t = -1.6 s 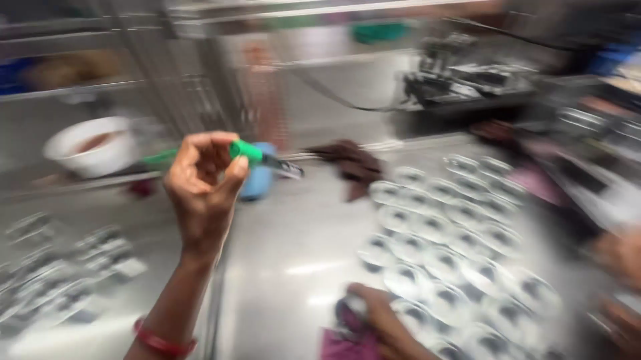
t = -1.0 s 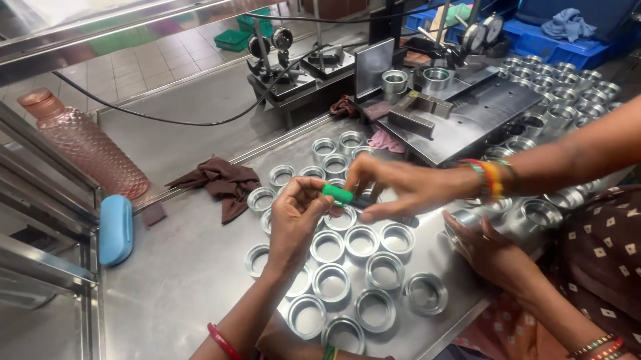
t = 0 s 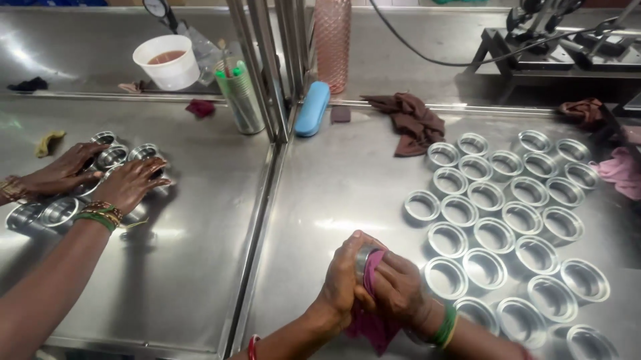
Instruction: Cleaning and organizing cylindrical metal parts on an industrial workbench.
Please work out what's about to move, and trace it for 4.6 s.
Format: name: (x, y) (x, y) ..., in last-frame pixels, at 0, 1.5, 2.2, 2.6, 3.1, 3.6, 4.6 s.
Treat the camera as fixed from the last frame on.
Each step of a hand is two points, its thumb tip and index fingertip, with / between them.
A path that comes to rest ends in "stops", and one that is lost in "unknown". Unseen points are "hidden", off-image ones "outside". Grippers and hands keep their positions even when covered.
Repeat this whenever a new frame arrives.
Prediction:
magenta wiping cloth: (374, 305) (397, 295) (338, 224) (341, 238) (346, 223) (355, 245) (335, 235)
cylindrical metal ring: (367, 266) (381, 265) (321, 253) (324, 266) (335, 248) (344, 249) (303, 242)
left hand: (352, 231)/(378, 251) (390, 260)/(384, 259) (330, 249)/(341, 250) (298, 232)/(320, 235) (324, 244)/(339, 225) (341, 241)/(347, 229) (297, 225)/(291, 209)
right hand: (355, 280)/(359, 265) (395, 266)/(402, 248) (342, 256)/(346, 245) (337, 259)/(338, 241) (336, 270)/(338, 260) (344, 265)/(344, 254) (318, 235)/(324, 220)

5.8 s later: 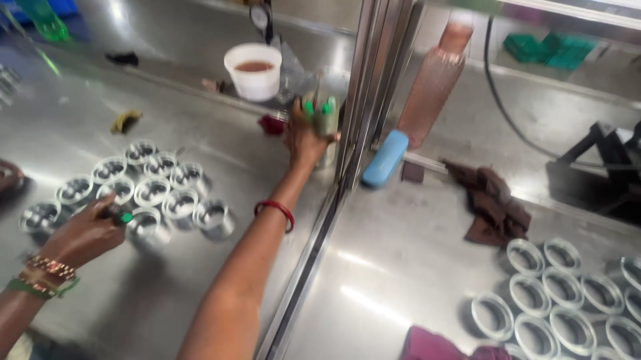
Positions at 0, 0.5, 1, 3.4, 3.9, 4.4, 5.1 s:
translucent cup of markers: (320, 128) (308, 178) (360, 256) hidden hidden hidden hidden
left hand: (343, 137)/(297, 99) (330, 190)/(296, 153) (372, 262)/(356, 232) unknown

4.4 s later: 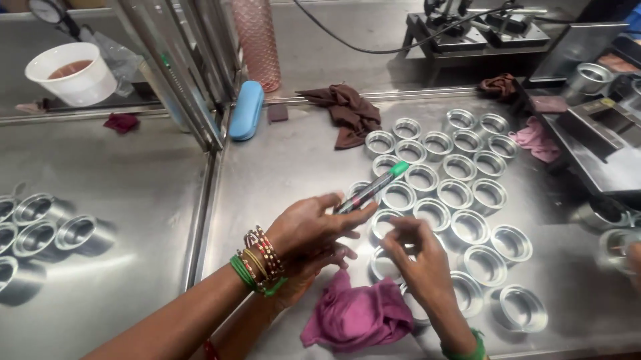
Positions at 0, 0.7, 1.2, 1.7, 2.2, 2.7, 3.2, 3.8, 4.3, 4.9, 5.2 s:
green-capped black marker: hidden (362, 199) (562, 264) (592, 236) hidden hidden hidden hidden hidden hidden hidden
magenta wiping cloth: (356, 315) (376, 310) (325, 258) (372, 217) (397, 238) (381, 247) (504, 268) (379, 244) (354, 241) (340, 245) (333, 226)
cylindrical metal ring: (361, 192) (361, 192) (361, 192) (361, 192) (361, 192) (354, 202) (346, 212) (343, 254) (330, 244) (323, 247) (322, 208)
left hand: (341, 218)/(365, 221) (350, 314)/(358, 289) (304, 220)/(318, 223) (333, 218)/(366, 192) (372, 210)/(372, 212) (373, 165)/(379, 174) (355, 231)/(348, 223) (323, 223)/(336, 230) (308, 221)/(325, 227) (305, 214)/(332, 223) (305, 211)/(326, 200)
right hand: (380, 243)/(389, 223) (386, 216)/(393, 204) (568, 279)/(577, 274) (573, 265)/(596, 264) (443, 244)/(438, 224) (457, 284)/(448, 262) (476, 296)/(468, 275) (376, 213)/(366, 208) (340, 230)/(354, 238) (321, 273)/(334, 248) (320, 220)/(322, 229)

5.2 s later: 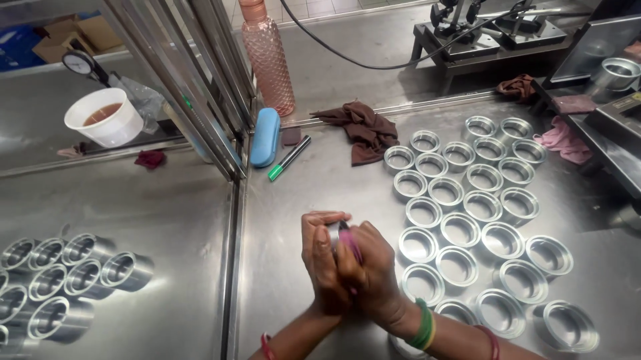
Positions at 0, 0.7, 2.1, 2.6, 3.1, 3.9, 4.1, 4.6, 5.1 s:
magenta wiping cloth: (351, 250) (361, 286) (397, 274) (424, 316) (528, 332) (388, 268) (380, 292) (376, 334) (397, 304)
cylindrical metal ring: (338, 236) (352, 225) (356, 250) (237, 293) (167, 251) stops
cylindrical metal ring: (409, 345) (409, 345) (409, 345) (409, 345) (409, 345) (371, 299) (359, 292) (362, 300) (368, 290)
left hand: (322, 238)/(341, 224) (345, 234)/(342, 216) (356, 247)/(362, 215) (237, 290)/(244, 299) (305, 297)/(304, 286) (345, 279)/(360, 286) (335, 268)/(352, 269) (342, 259)/(359, 265) (346, 259)/(378, 267)
right hand: (337, 246)/(340, 253) (361, 209)/(345, 229) (381, 272)/(400, 241) (428, 285)/(425, 266) (550, 295)/(547, 285) (396, 258)/(386, 246) (371, 266)/(372, 271) (386, 261)/(367, 294) (378, 293)/(391, 275)

